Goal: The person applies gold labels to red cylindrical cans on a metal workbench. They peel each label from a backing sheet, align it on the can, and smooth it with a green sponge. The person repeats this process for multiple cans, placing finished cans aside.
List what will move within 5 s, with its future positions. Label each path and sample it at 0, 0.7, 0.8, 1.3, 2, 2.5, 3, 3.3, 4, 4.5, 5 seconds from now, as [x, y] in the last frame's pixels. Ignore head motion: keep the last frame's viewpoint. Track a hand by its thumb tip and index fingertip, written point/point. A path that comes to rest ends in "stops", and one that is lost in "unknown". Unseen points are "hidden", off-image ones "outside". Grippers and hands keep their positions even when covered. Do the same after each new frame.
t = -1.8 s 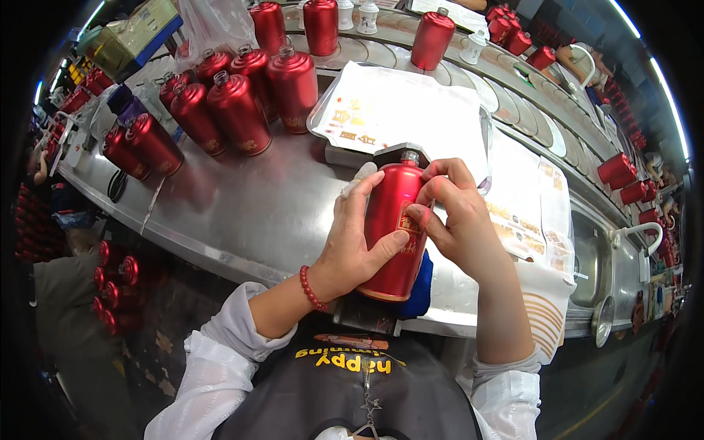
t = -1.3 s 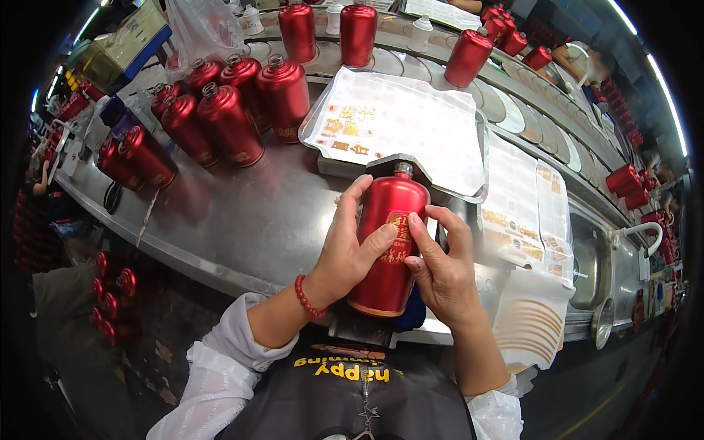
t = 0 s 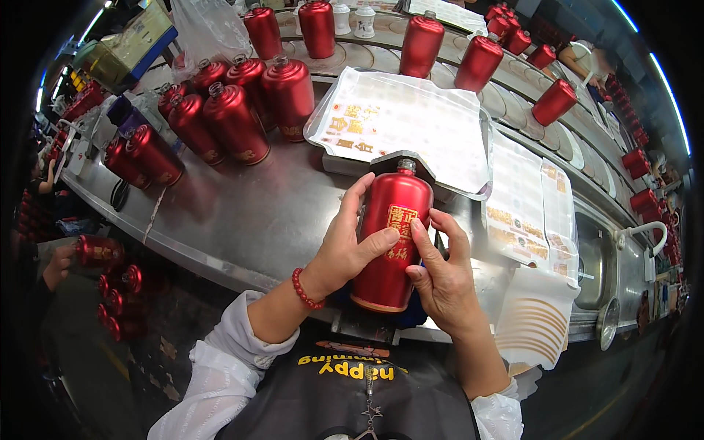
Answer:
green smoothing pad: hidden hidden hidden hidden hidden [410, 226] [453, 242] [423, 239] [452, 226] [411, 230] [375, 265]
left hand: [395, 232]/[373, 180] [384, 229]/[373, 181] [391, 235]/[372, 181] [394, 235]/[371, 181] [395, 229]/[372, 177] [385, 230]/[369, 171] [387, 322]/[417, 281] [392, 223]/[413, 174] [384, 290]/[409, 252] [367, 159]/[388, 169] [371, 149]/[399, 171]
right hand: [406, 267]/[411, 224] [407, 266]/[412, 223] [406, 265]/[410, 225] [409, 264]/[411, 223] [408, 261]/[407, 223] [418, 249]/[419, 235] [454, 243]/[464, 235] [420, 246]/[428, 232] [448, 210]/[453, 207] [406, 250]/[404, 238] [375, 257]/[378, 249]

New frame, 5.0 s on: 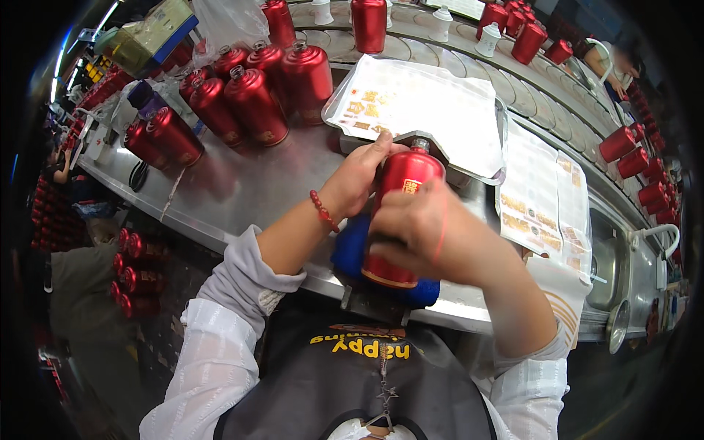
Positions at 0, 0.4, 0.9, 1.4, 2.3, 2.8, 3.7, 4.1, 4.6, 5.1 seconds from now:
red metallic bottle: [403, 218] [405, 215] [404, 215] [418, 214] [154, 271] [163, 254] [153, 258] stops
red metallic bottle: hidden hidden hidden hidden hidden hidden [448, 45] [512, 55] [389, 255] [408, 219]
green smoothing pad: [385, 239] [456, 243] [441, 258] hidden hidden hidden hidden hidden hidden hidden
gold square-seal label: [410, 190] [410, 190] [410, 190] [415, 206] hidden hidden hidden hidden hidden hidden
left hand: [385, 130]/[413, 153] [380, 283]/[409, 245] [377, 302]/[400, 292] [408, 130]/[423, 152] [132, 261]/[128, 261] [151, 246]/[148, 259] [248, 209]/[239, 193] [309, 193]/[296, 148] [384, 198]/[415, 202] [398, 179]/[396, 159]
right hand: [385, 231]/[388, 223] [464, 219]/[460, 221] [448, 238]/[444, 237] [411, 274]/[445, 228] [369, 270]/[352, 248] [426, 211]/[411, 192] [460, 19]/[467, 19] [548, 15]/[555, 25] [450, 198]/[431, 187] [480, 148]/[470, 131]

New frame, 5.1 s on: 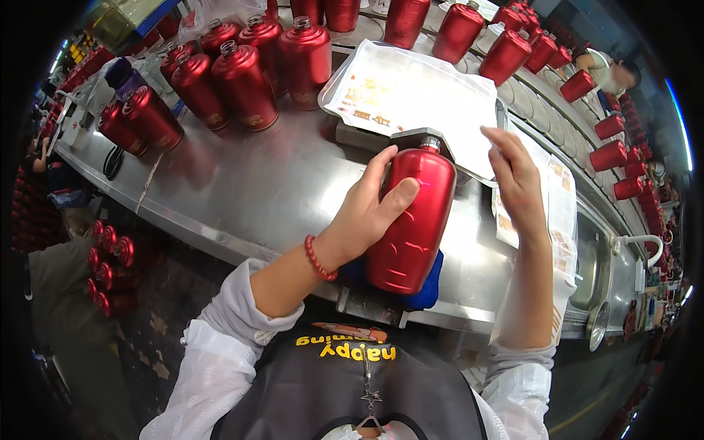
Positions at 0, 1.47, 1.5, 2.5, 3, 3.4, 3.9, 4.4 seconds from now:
gold two-character label: hidden [383, 63] [391, 68] [483, 204] [418, 207] stops
left hand: [409, 177]/[399, 153] [400, 206]/[393, 166] [399, 205]/[392, 165] [391, 288]/[386, 199] [411, 216]/[391, 161] [404, 200]/[393, 159] [402, 202]/[392, 157] [410, 213]/[392, 161]
right hand: [486, 150]/[477, 131] [392, 43]/[396, 40] [399, 43]/[403, 42] [514, 183]/[520, 184] [438, 167]/[446, 172] stops

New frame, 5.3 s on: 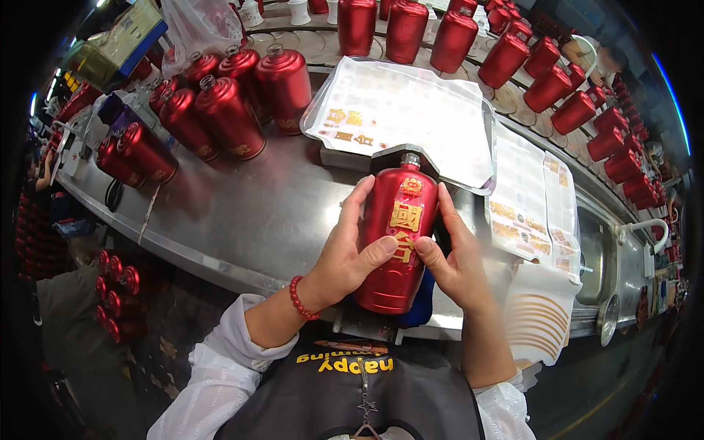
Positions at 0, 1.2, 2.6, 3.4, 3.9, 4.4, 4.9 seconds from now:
left hand: [392, 239]/[373, 184] [384, 191]/[389, 164] [405, 182]/[396, 170] [390, 169]/[400, 168] [391, 172]/[399, 168] [399, 245]/[374, 174] [402, 267]/[409, 197]
right hand: [413, 241]/[442, 185] [411, 247]/[440, 187] [412, 225]/[436, 184] [421, 194]/[426, 182] [422, 189]/[425, 181] [415, 241]/[436, 191] [420, 241]/[447, 186]

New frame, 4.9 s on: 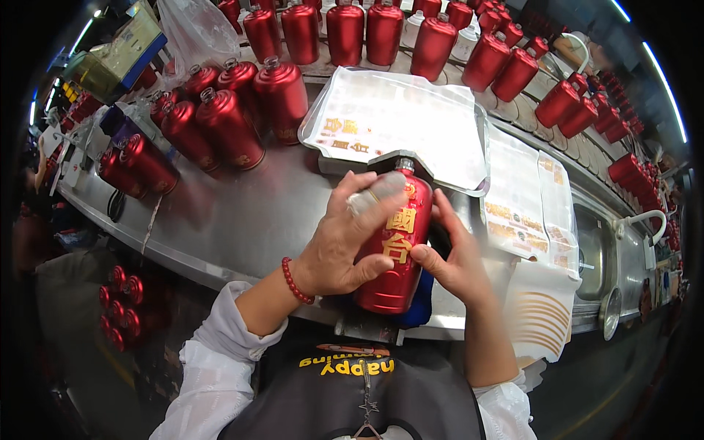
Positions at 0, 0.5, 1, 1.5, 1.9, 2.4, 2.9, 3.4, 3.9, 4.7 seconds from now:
red metallic bottle: [394, 239] [395, 239] [393, 239] [394, 239] [395, 239] [394, 237] [390, 238] [391, 238] [394, 238] [377, 242]
green smoothing pad: hidden [425, 177] [430, 179] [406, 256] [452, 268] [439, 200] [438, 231] [436, 255] [436, 259] hidden
left hand: [398, 267]/[402, 200] [391, 274]/[413, 230] [391, 268]/[414, 233] [347, 301]/[367, 260] [393, 315]/[417, 275] [385, 307]/[363, 234] [382, 307]/[354, 235] [375, 326]/[388, 267] [390, 289]/[414, 251] [356, 322]/[379, 294]
right hand: [416, 242]/[441, 188] [414, 167]/[410, 158] [423, 167]/[425, 160] [408, 287]/[403, 274] [457, 254]/[460, 249] [419, 237]/[422, 220] [398, 315]/[393, 307] [439, 237]/[437, 237] [438, 245]/[437, 237] [522, 168]/[532, 155]

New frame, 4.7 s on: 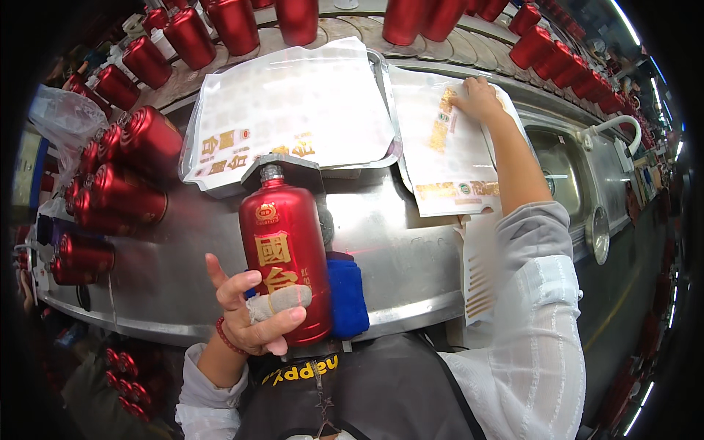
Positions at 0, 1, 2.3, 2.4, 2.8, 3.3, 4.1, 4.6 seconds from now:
gold band label with green emblem: [443, 121] [450, 147] [312, 292] [311, 292] [311, 292] [312, 290] [314, 287] [307, 295]
left hand: [284, 357]/[303, 317] [295, 282]/[314, 226] [274, 301]/[271, 304] [274, 301]/[271, 303] [274, 302]/[269, 303] [276, 301]/[267, 301] [271, 297]/[268, 293] [291, 319]/[254, 246]
right hand: [453, 102]/[461, 85] [479, 111]/[497, 112] [364, 281]/[375, 286] [362, 283]/[374, 286] [361, 282]/[372, 286] [356, 281]/[368, 283] [359, 271]/[365, 266] [326, 310]/[337, 238]

